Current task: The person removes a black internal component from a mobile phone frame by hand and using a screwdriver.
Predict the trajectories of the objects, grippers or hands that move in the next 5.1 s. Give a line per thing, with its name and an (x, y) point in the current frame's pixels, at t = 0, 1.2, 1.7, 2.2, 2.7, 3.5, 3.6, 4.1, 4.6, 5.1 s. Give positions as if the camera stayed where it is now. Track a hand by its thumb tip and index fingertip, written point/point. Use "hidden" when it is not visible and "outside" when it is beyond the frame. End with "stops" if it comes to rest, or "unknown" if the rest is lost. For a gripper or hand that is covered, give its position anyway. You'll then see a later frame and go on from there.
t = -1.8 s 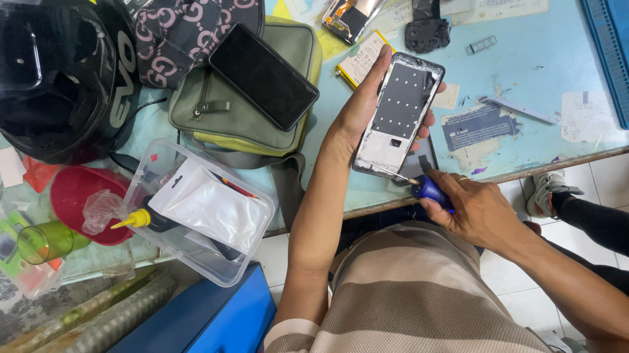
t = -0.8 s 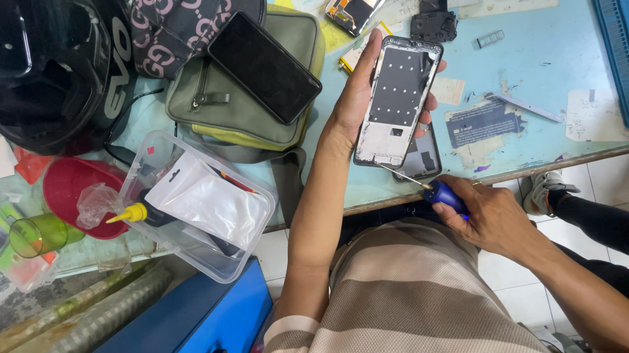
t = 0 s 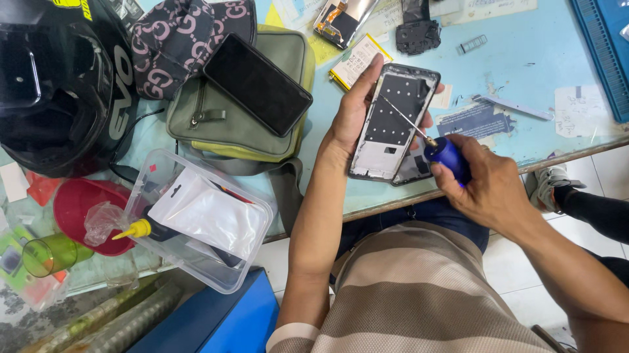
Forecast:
black and silver phone frame: (394, 123) (390, 123) (388, 119) (388, 120) (353, 94) (353, 95) (354, 96) (345, 87) stops
blue electric screwdriver: (443, 157) (436, 167) (425, 186) (423, 190) (424, 206) (412, 204) (413, 205) (445, 183) stops
left hand: (372, 57)/(433, 75) (372, 57)/(429, 82) (367, 52)/(433, 81) (368, 52)/(431, 80) (275, 67)/(358, 27) (273, 83)/(350, 44) (274, 81)/(350, 42) (264, 75)/(334, 32) (261, 75)/(329, 28) (262, 73)/(330, 26)
right hand: (435, 167)/(449, 141) (426, 181)/(437, 150) (421, 201)/(428, 163) (419, 207)/(425, 168) (419, 216)/(425, 189) (407, 214)/(411, 190) (408, 215)/(410, 193) (461, 218)/(428, 162) (448, 222)/(435, 164) (450, 225)/(435, 161)

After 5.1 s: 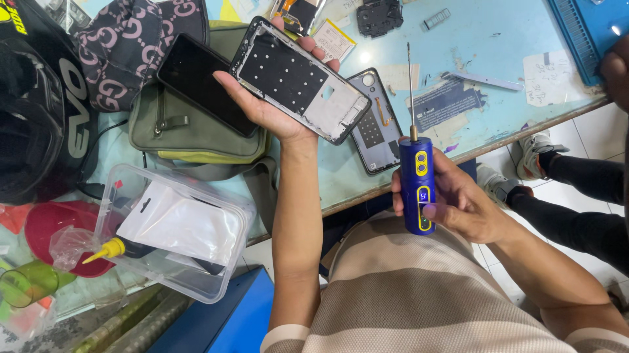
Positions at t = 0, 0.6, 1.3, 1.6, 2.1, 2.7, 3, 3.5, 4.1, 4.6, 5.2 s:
black and silver phone frame: (301, 80) (301, 86) (304, 85) (306, 87) (305, 86) (306, 88) (303, 86) (337, 111) (355, 116) (348, 116) (348, 114)
blue electric screwdriver: (417, 167) (402, 185) (392, 190) (391, 191) (392, 190) (397, 188) (413, 176) (420, 184) (402, 192) (420, 192) (401, 196)
left hand: (212, 79)/(274, 20) (217, 84)/(269, 28) (219, 87)/(286, 32) (220, 84)/(289, 33) (220, 93)/(284, 37) (222, 86)/(292, 31) (221, 82)/(291, 32) (296, 48)/(367, 72) (325, 49)/(385, 86) (319, 44)/(377, 86) (320, 44)/(377, 86)
right hand: (424, 210)/(404, 145) (401, 192)/(391, 176) (384, 198)/(386, 173) (384, 199)/(385, 173) (385, 198)/(386, 172) (391, 197)/(394, 168) (404, 186)/(408, 161) (416, 200)/(417, 167) (399, 209)/(399, 173) (413, 208)/(415, 174) (398, 212)/(398, 179)

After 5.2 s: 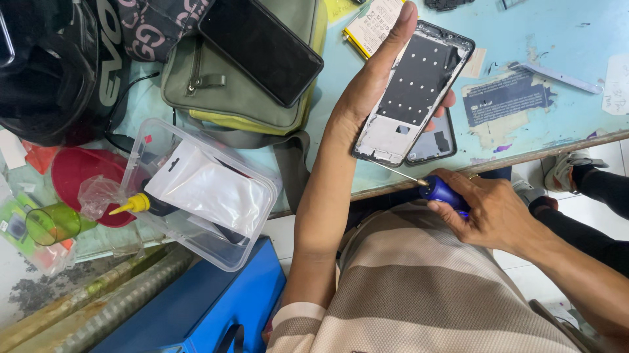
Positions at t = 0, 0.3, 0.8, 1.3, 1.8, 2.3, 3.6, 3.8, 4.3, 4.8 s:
black and silver phone frame: (413, 93) (410, 89) (437, 137) (434, 26) (397, 38) (409, 49) (403, 44) (375, 40) (402, 49) (405, 52)
blue electric screwdriver: (440, 192) (416, 218) (566, 81) (524, 92) (464, 176) (454, 170) (490, 161) (517, 154) (462, 162) (456, 160)
left hand: (405, 4)/(452, 66) (391, 10)/(450, 55) (479, 67)/(515, 86) (300, 65)/outside (296, 34)/outside (305, 51)/(426, 1) (302, 49)/outside (279, 58)/outside (302, 47)/outside (305, 49)/(421, 1)
right hand: (434, 208)/(440, 174) (413, 231)/(408, 196) (515, 116)/(539, 71) (482, 84)/(511, 66) (458, 191)/(468, 156) (446, 180)/(458, 148) (480, 170)/(491, 141) (506, 158)/(520, 134) (451, 175)/(467, 139) (444, 173)/(459, 137)

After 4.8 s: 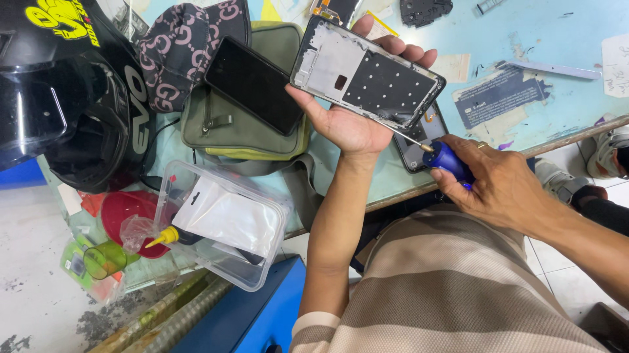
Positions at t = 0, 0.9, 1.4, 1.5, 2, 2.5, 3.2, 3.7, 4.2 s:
black and silver phone frame: (367, 75) (366, 78) (357, 76) (359, 78) (372, 79) (378, 81) (382, 77) (388, 79) (391, 71)
blue electric screwdriver: (446, 161) (445, 166) (458, 169) (452, 170) (437, 160) (430, 154) (438, 152) (434, 151) (460, 141)
left hand: (281, 87)/(366, 31) (279, 93)/(363, 33) (272, 93)/(348, 32) (274, 94)/(351, 33) (283, 101)/(374, 37) (290, 101)/(385, 40) (292, 94)/(388, 33) (299, 96)/(397, 35) (321, 57)/(420, 32)
right hand: (436, 175)/(446, 138) (436, 180)/(442, 146) (449, 182)/(456, 150) (442, 182)/(452, 147) (429, 176)/(436, 139) (421, 171)/(430, 128) (429, 167)/(441, 127) (425, 167)/(437, 126) (447, 153)/(462, 115)

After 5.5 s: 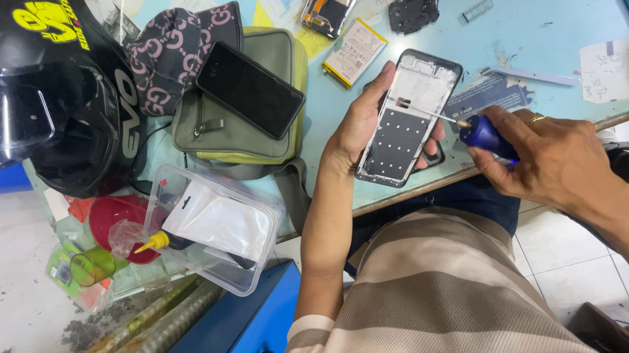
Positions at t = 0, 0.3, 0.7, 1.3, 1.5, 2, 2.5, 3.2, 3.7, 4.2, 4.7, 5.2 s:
black and silver phone frame: (409, 119) (408, 120) (408, 118) (407, 120) (403, 110) (376, 87) (373, 86) (361, 83) (345, 83) (342, 81) (365, 94) (392, 99)
blue electric screwdriver: (485, 135) (488, 129) (484, 138) (484, 135) (489, 142) (487, 156) (475, 148) (463, 166) (466, 182) (470, 182) (472, 111) (508, 74)
left hand: (385, 65)/(445, 95) (385, 66)/(444, 93) (386, 65)/(444, 95) (384, 68)/(440, 95) (368, 61)/(434, 82) (320, 56)/(413, 55) (316, 61)/(409, 56) (296, 74)/(384, 47) (279, 82)/(362, 44) (273, 95)/(356, 45) (289, 143)/(364, 58) (338, 161)/(404, 43)
right hand: (479, 154)/(498, 109) (481, 147)/(500, 105) (478, 156)/(493, 110) (475, 152)/(495, 108) (475, 156)/(489, 118) (473, 165)/(485, 138) (461, 153)/(475, 127) (453, 173)/(462, 148) (455, 190)/(464, 162) (460, 192)/(466, 163) (437, 116)/(449, 88) (467, 89)/(484, 50)

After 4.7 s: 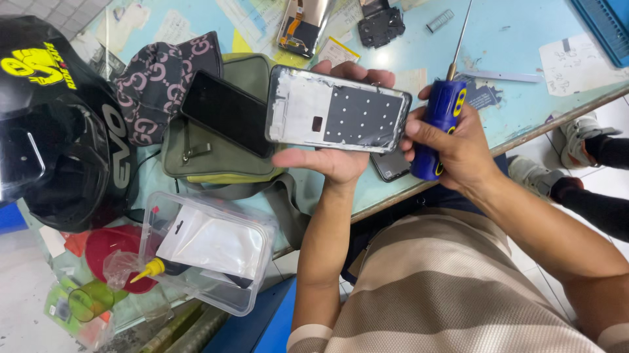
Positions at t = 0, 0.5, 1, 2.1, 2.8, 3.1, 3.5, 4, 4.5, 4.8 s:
black and silver phone frame: (338, 110) (362, 113) (401, 150) (388, 143) (390, 141) (382, 140) stops
blue electric screwdriver: (443, 115) (471, 77) (464, 50) (454, 146) (453, 148) (458, 148) (449, 152) (456, 146) stops
left hand: (271, 164)/(330, 79) (312, 179)/(360, 63) (387, 111)/(432, 87) (361, 98)/(405, 81) (362, 97)/(406, 82) (352, 94)/(399, 74) (353, 93)/(399, 74) (352, 95)/(398, 75) (354, 96)/(401, 78) (356, 97)/(402, 81)
right hand: (410, 123)/(420, 95) (435, 95)/(447, 57) (437, 97)/(447, 57) (440, 157)/(457, 124) (440, 161)/(454, 128) (443, 159)/(459, 127) (440, 161)/(452, 129) (442, 157)/(458, 126) stops

